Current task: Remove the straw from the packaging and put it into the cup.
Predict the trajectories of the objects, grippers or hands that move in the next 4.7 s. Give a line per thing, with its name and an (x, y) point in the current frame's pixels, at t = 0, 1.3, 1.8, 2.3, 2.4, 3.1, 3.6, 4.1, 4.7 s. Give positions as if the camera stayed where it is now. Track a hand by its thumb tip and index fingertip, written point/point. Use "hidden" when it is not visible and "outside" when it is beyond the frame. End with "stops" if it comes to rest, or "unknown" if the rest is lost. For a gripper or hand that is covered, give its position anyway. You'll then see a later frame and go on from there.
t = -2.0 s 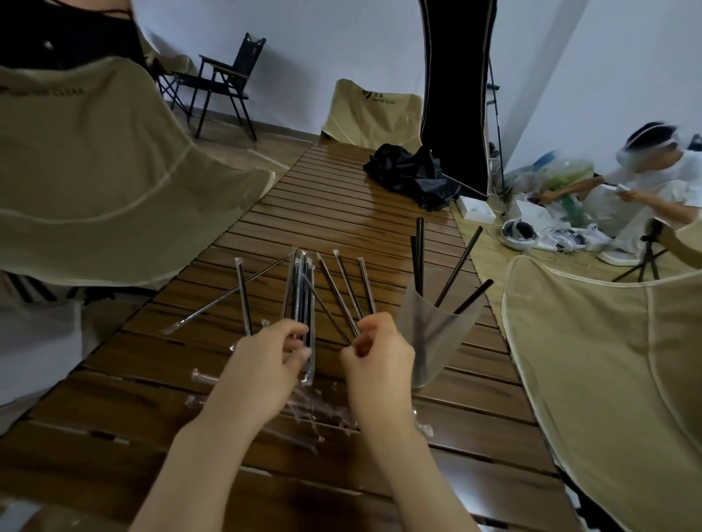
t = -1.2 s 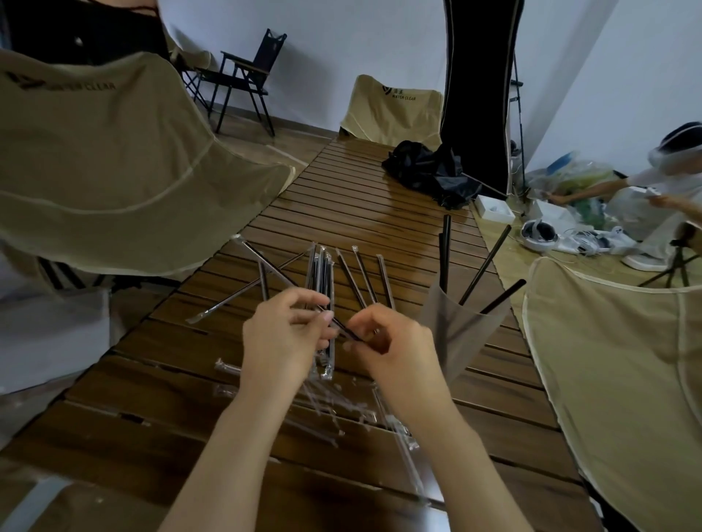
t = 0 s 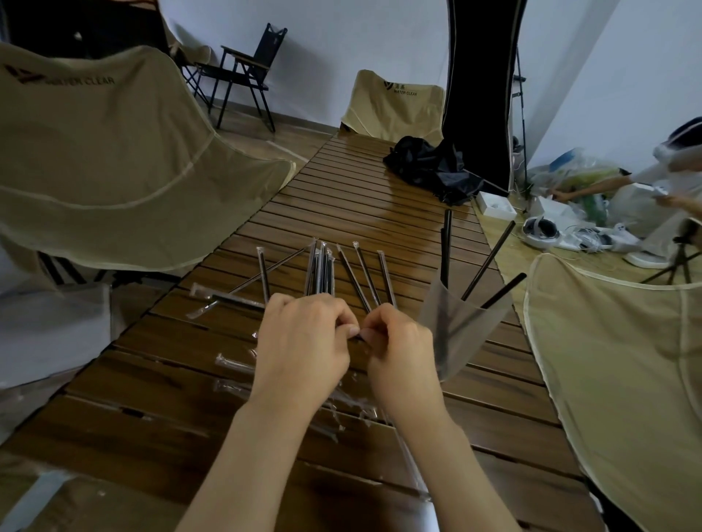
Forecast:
black drinking straw: (296, 317) (308, 334) (305, 334) (284, 335) (287, 335) (323, 345) (306, 344) (301, 351) (286, 340)
clear plastic straw wrapper: (296, 317) (308, 334) (305, 334) (284, 335) (287, 335) (323, 345) (306, 344) (290, 352) (236, 329)
left hand: (363, 318)/(361, 319) (348, 324)/(347, 331) (337, 310)/(331, 335) (310, 320)/(311, 326) (313, 326)/(316, 324) (329, 341)/(337, 335) (311, 326)/(312, 342) (299, 345)/(295, 348) (297, 325)/(292, 328)
right hand: (365, 334)/(359, 328) (368, 331)/(358, 335) (364, 331)/(356, 332) (349, 350)/(349, 350) (352, 348)/(351, 349) (357, 336)/(352, 344) (349, 339)/(343, 345) (352, 371)/(348, 350) (347, 350)/(345, 365)

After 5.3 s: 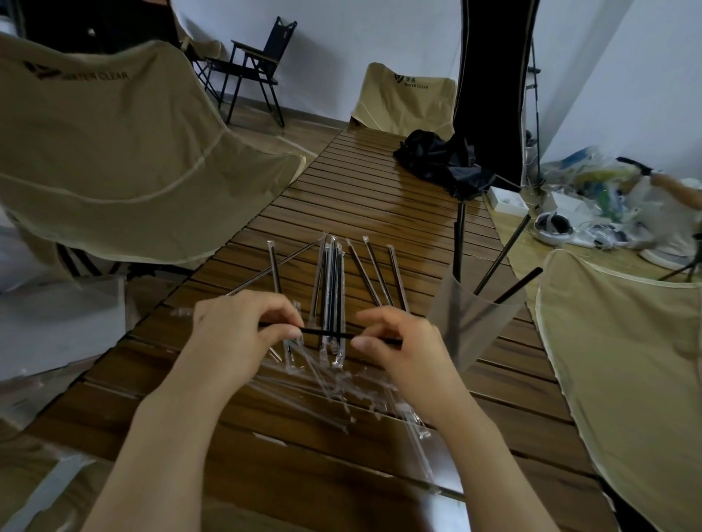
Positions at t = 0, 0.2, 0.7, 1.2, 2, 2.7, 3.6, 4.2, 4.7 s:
black drinking straw: (313, 331) (315, 328) (339, 314) (399, 280) (528, 227) (474, 278) (454, 278) stops
black drinking straw: hidden hidden hidden hidden hidden hidden (353, 309) (322, 286) (293, 289)
clear plastic straw wrapper: hidden hidden hidden hidden hidden hidden (353, 309) (322, 286) (293, 289)
clear plastic straw wrapper: (241, 321) (243, 321) (265, 330) (280, 340) (285, 352) (284, 355) hidden hidden hidden
left hand: (305, 323)/(304, 324) (309, 321)/(307, 321) (322, 323)/(325, 319) (332, 326)/(330, 322) (341, 352)/(345, 345) (340, 342)/(344, 333) (327, 361)/(331, 340) (341, 318)/(327, 304) (323, 314)/(330, 304)
right hand: (352, 342)/(354, 310) (359, 331)/(358, 329) (366, 305)/(356, 299) (419, 262)/(401, 268) (557, 220)/(533, 213) (467, 269)/(498, 238) (373, 363)/(367, 360) (369, 341)/(373, 318) (346, 338)/(338, 331)

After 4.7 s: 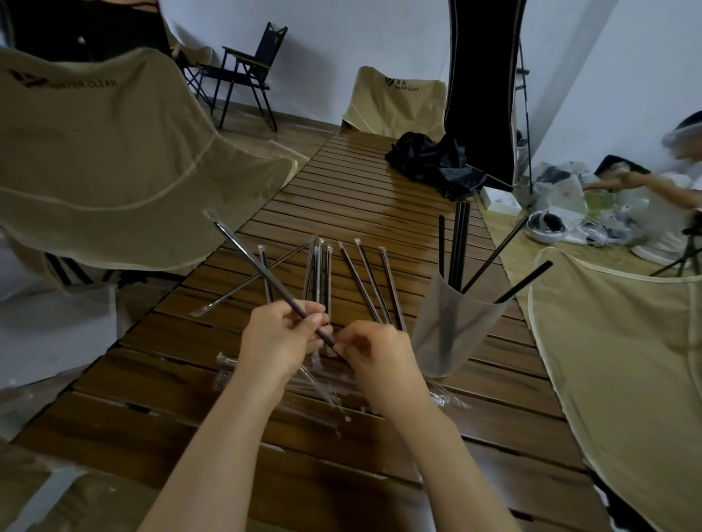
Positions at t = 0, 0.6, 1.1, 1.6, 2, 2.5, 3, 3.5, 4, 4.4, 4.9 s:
black drinking straw: (283, 293) (307, 292) (304, 330) (321, 334) (295, 331) (294, 340) (308, 343) (279, 338) (298, 343) (297, 336) (286, 324)
clear plastic straw wrapper: (283, 293) (307, 292) (337, 334) (342, 335) (335, 326) (332, 344) (340, 341) (337, 328) (344, 345) (338, 345) (337, 339)
left hand: (314, 317)/(320, 307) (307, 289)/(257, 247) (323, 320)/(322, 318) (339, 318)/(340, 321) (310, 313)/(309, 314) (319, 325)/(316, 328) (326, 324)/(328, 330) (298, 320)/(296, 325) (319, 330)/(320, 331) (316, 327)/(320, 327) (319, 324)/(327, 317)
right hand: (337, 340)/(329, 334) (368, 332)/(362, 334) (365, 334)/(352, 328) (361, 331)/(348, 333) (366, 315)/(360, 320) (337, 333)/(333, 329) (353, 334)/(348, 339) (351, 338)/(352, 337) (342, 347)/(337, 331) (340, 340)/(334, 342) (338, 346)/(337, 340)

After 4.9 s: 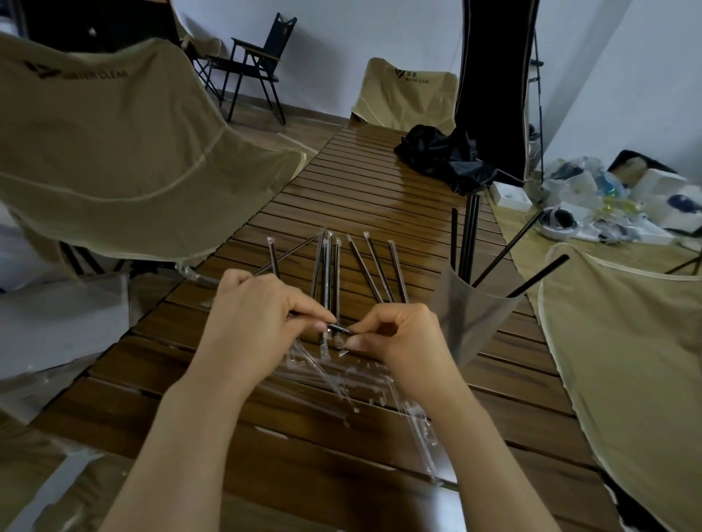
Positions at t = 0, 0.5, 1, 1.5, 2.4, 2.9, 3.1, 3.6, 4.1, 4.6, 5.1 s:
black drinking straw: (296, 315) (297, 322) (302, 321) (296, 319) (314, 324) (317, 331) (315, 329) (259, 318) (296, 323) (374, 294) (495, 204)
clear plastic straw wrapper: (347, 331) (347, 341) (346, 331) (350, 335) (368, 355) (377, 359) (377, 358) (384, 370) (380, 411) stops
left hand: (329, 316)/(337, 309) (332, 319)/(339, 316) (332, 306)/(338, 306) (337, 317)/(339, 313) (332, 330)/(340, 318) (347, 337)/(347, 327) (348, 333)/(348, 324) (291, 311)/(290, 305) (306, 318)/(309, 313) (316, 313)/(321, 305) (336, 323)/(339, 320)
right hand: (348, 338)/(347, 332) (355, 337)/(352, 344) (360, 325)/(351, 333) (355, 323)/(347, 327) (351, 335)/(348, 342) (363, 340)/(362, 351) (365, 336)/(362, 343) (377, 344)/(369, 349) (373, 326)/(363, 328) (366, 296)/(355, 292) (464, 212)/(437, 224)

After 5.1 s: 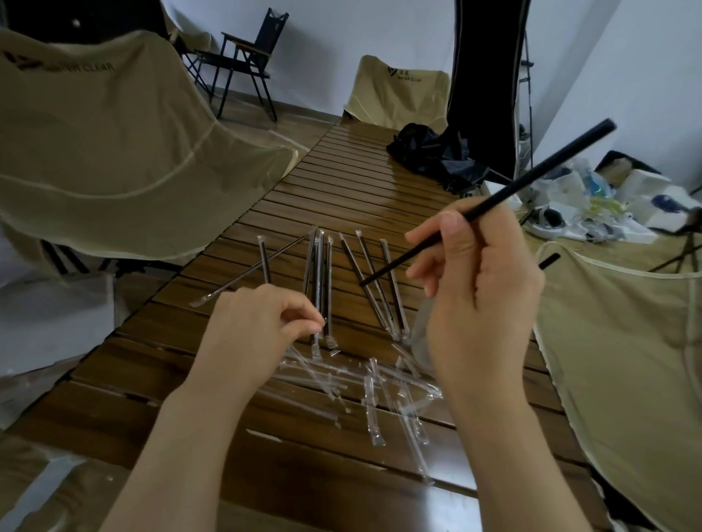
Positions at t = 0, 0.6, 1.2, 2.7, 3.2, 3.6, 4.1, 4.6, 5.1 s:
black drinking straw: (488, 203) (471, 270) (472, 290) stops
black straw in clear wrapper: hidden hidden (331, 288) (353, 230) (309, 272) (316, 301) (325, 300) (318, 313) (298, 313)
left hand: (327, 323)/(331, 320) (359, 352)/(371, 337) (309, 342)/(306, 313) (329, 278)/(328, 223) (314, 272)/(314, 265) (354, 300)/(354, 297) (363, 290)/(361, 289) (347, 292)/(349, 296) (336, 294)/(333, 298)
right hand: (457, 210)/(429, 223) (466, 247)/(505, 209) (329, 360)/(319, 326) (399, 268)/(395, 247) (394, 284)/(392, 258) (356, 303)/(348, 302) (378, 310)/(365, 305) (370, 318)/(356, 304) (361, 302)/(356, 306)

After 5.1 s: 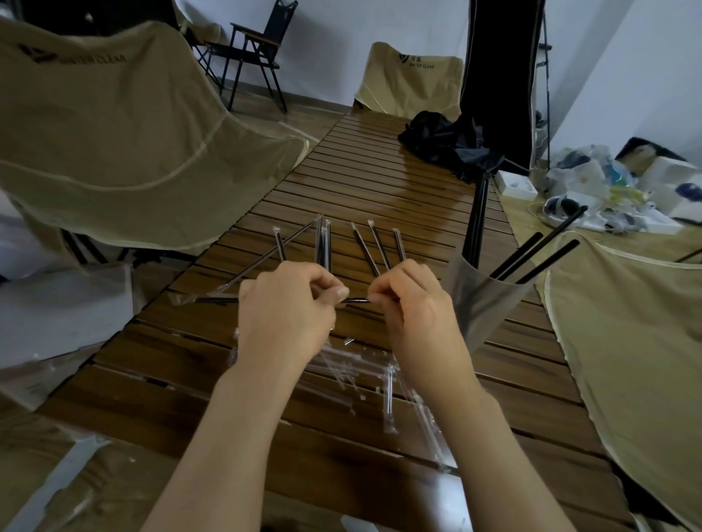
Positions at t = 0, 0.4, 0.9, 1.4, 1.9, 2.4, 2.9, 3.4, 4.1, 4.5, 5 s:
black straw in clear wrapper: (313, 301) (315, 297) (319, 291) (308, 307) (307, 310) (306, 317) (295, 320) (302, 318) (301, 313) (310, 313) (305, 306)
left hand: (351, 282)/(348, 286) (360, 281)/(354, 287) (369, 294)/(366, 290) (356, 303)/(361, 301) (347, 310)/(354, 305) (333, 330)/(344, 323) (335, 327)/(342, 318) (337, 314)/(343, 313) (341, 323)/(349, 312) (333, 311)/(341, 303) (341, 309)/(350, 301)
right hand: (376, 290)/(371, 294) (376, 296)/(367, 301) (383, 302)/(374, 302) (373, 298)/(371, 300) (363, 322)/(362, 319) (374, 326)/(372, 325) (378, 326)/(381, 325) (362, 327)/(354, 319) (370, 319)/(365, 321) (371, 321)/(365, 318) (380, 324)/(371, 326)

